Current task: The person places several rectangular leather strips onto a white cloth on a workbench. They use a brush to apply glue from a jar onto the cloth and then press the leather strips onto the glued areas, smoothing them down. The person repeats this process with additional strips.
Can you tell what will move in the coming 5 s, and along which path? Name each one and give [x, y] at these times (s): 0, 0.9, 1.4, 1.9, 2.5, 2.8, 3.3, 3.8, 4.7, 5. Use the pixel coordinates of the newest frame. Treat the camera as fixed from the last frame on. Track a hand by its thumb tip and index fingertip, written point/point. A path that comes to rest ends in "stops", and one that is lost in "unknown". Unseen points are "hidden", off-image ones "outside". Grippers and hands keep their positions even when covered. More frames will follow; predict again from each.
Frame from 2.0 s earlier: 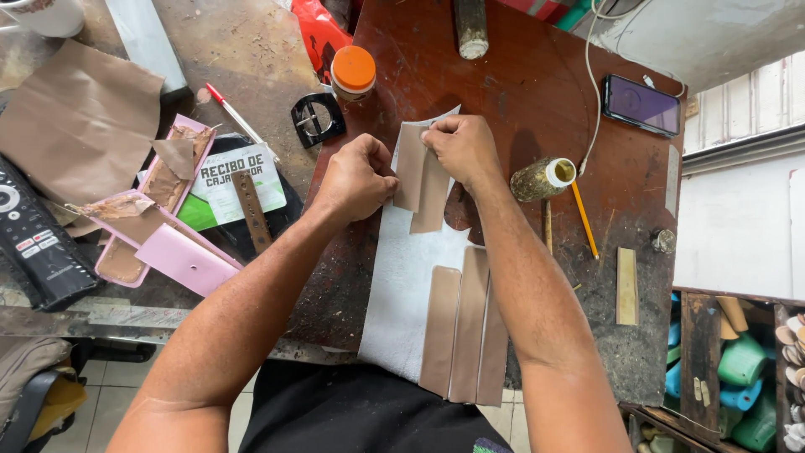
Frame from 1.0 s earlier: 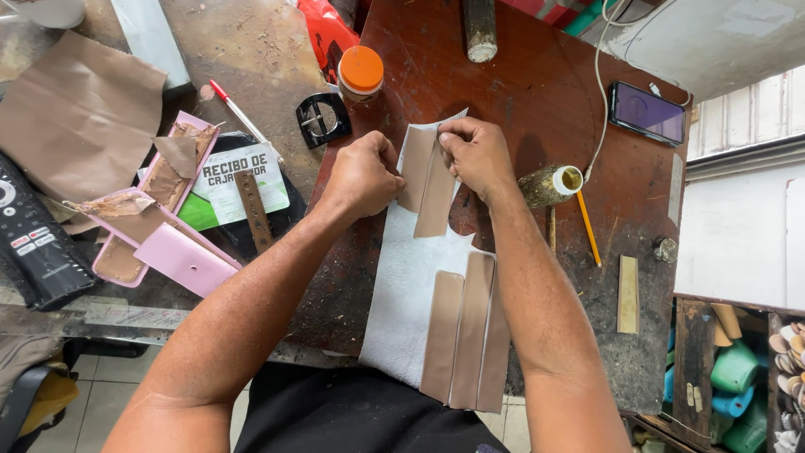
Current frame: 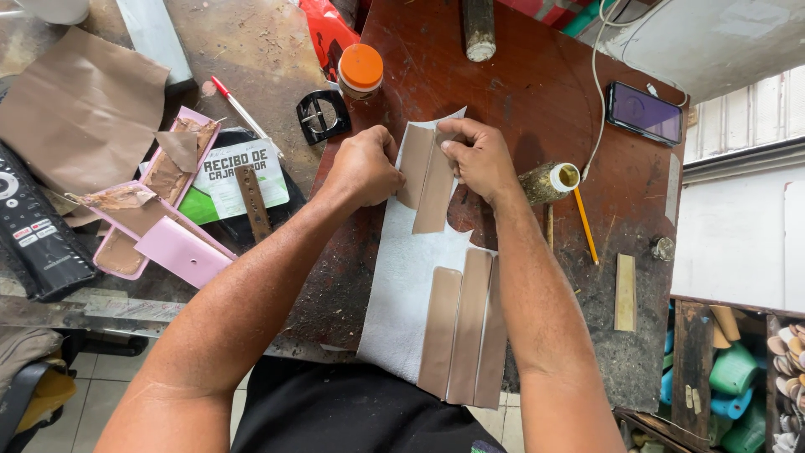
tan leather strip with yellowish back: [415, 166] [411, 164] [408, 165] [412, 168] [416, 171] [417, 138] stops
tan leather strip with yellowish back: [625, 292] [625, 292] [625, 292] [625, 292] [625, 292] [625, 292] [628, 295] [619, 285] [420, 292] [374, 237]
long wooden glue brush: [550, 233] [550, 233] [550, 233] [550, 233] [550, 233] [550, 233] [550, 233] [550, 233] [550, 233] [550, 307]
left hand: [398, 182]/[393, 166] [394, 181]/[393, 165] [391, 177]/[386, 166] [391, 198]/[390, 192] [384, 195]/[421, 156] [440, 212]/[425, 159] [466, 190]/[446, 124] [455, 219]/[453, 206] [417, 287]/[424, 254] [367, 254]/[378, 253]
right hand: [443, 148]/[437, 130] [423, 168]/[423, 139] [421, 169]/[420, 142] [407, 174]/[413, 158] [582, 327]/[585, 322] [626, 351]/[637, 345] [626, 327]/[640, 319] [615, 316]/[629, 306] [431, 324]/[449, 306] [539, 345]/[558, 326]

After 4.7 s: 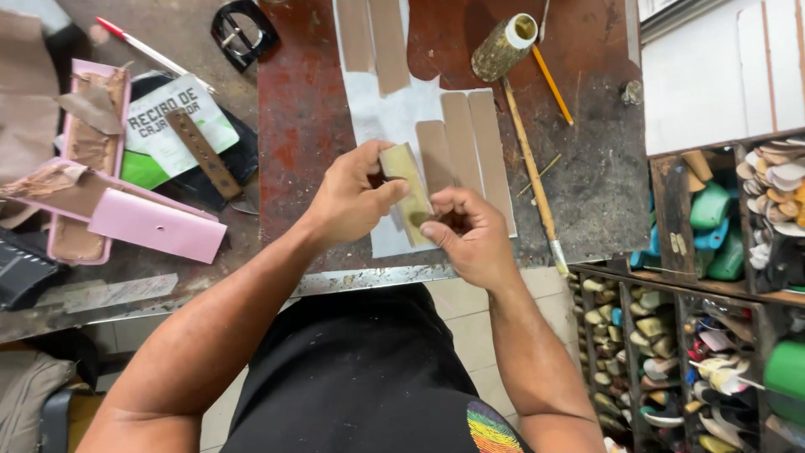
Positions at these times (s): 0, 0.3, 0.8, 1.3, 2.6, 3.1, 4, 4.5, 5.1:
tan leather strip with yellowish back: [407, 194] [344, 145] [342, 163] [336, 170] stops
long wooden glue brush: [535, 176] [537, 178] [741, 151] outside hidden [638, 182] [597, 179] [605, 182] [628, 181]
left hand: [404, 186]/[401, 151] [341, 159]/[351, 150] [373, 197]/[369, 144] [532, 85]/[509, 2] [463, 166]/[469, 110] [368, 244]/[349, 220] [365, 249]/[356, 248] stops
right hand: [428, 217]/[440, 195] [535, 214]/[549, 191] [703, 147]/[738, 143] [578, 6]/outside unknown

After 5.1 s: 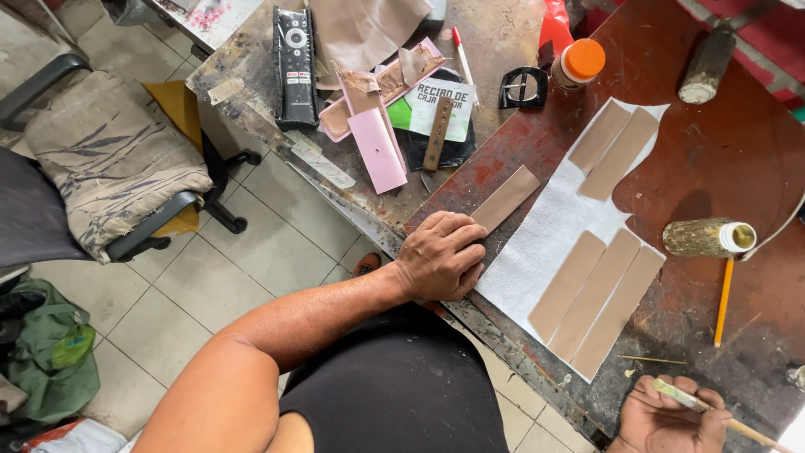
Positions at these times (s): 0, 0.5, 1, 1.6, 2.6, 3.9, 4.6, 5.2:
long wooden glue brush: [736, 425] [737, 423] [738, 420] [732, 420] [737, 425] [693, 368] [687, 369] [703, 360]
pink wallet piece with tan lining: [372, 132] [372, 132] [372, 130] [385, 151] [385, 143] [381, 131] stops
left hand: [484, 260]/[477, 253] [406, 181]/[385, 161] [377, 164]/[353, 136] [388, 168]/[386, 175] [387, 159]/[389, 168] [474, 257]/[466, 251] stops
right hand: [724, 412]/[705, 400] [724, 408]/[706, 397] [724, 407]/[706, 394] [721, 409]/[705, 397] [718, 412]/[704, 397] [640, 353]/[651, 339] [635, 353]/[642, 339] [649, 371]/[660, 348]

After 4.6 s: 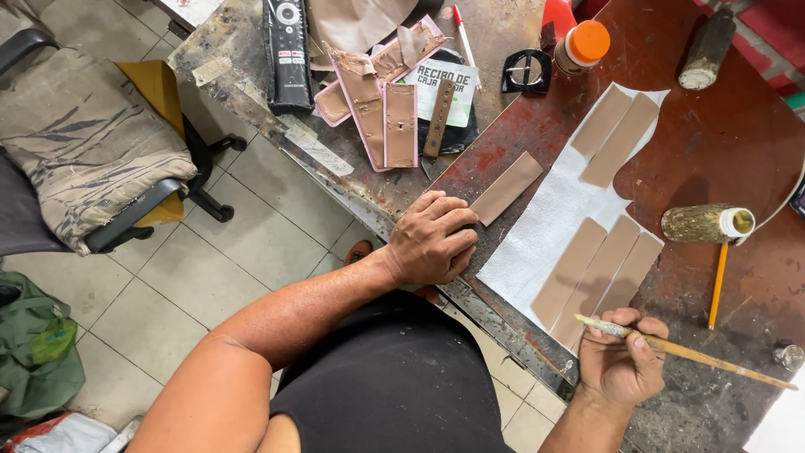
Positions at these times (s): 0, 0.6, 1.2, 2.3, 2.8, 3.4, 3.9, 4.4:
tan leather strip with yellowish back: [601, 122] [601, 122] [601, 122] [635, 100] [635, 67] outside [503, 203] [438, 247]
white cloth with leather strips glued on: [580, 208] [580, 208] [580, 208] [594, 209] [585, 208] [597, 212] [571, 204] [571, 204]
left hand: [476, 242]/[469, 239] [476, 242]/[473, 238] [554, 194]/[561, 183] [608, 120]/[617, 111] unknown
right hand: [635, 338]/[643, 325] [649, 355]/[660, 333] [660, 371]/[692, 373] [570, 322]/[582, 309] [562, 306]/[572, 297] [560, 295]/[581, 280] [522, 208]/[538, 213] [453, 264]/[467, 252]

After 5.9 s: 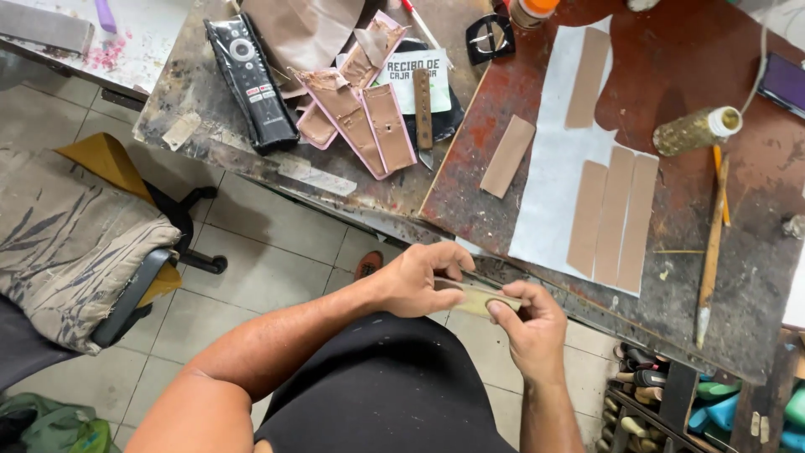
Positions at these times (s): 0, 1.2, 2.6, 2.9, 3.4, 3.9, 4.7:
tan leather strip with yellowish back: [478, 299] [636, 370] [759, 273] [782, 281] stops
tan leather strip with yellowish back: [507, 156] [507, 156] [507, 156] [519, 139] [628, 333] [694, 310] [749, 284]
white cloth with leather strips glued on: [575, 151] [575, 151] [575, 151] [575, 151] [575, 151] [575, 151] [544, 137]
left hand: [463, 300]/[470, 268] [629, 405]/[594, 373] [548, 223]/[553, 214] [520, 166]/[519, 130] [655, 307]/[651, 304] [689, 315]/[686, 301] [542, 229]/[539, 183]
right hand: [492, 302]/[506, 290] [675, 378]/[671, 379] [780, 266]/[794, 251] [799, 274]/outside [646, 316]/[631, 294] [706, 329]/[718, 317] outside

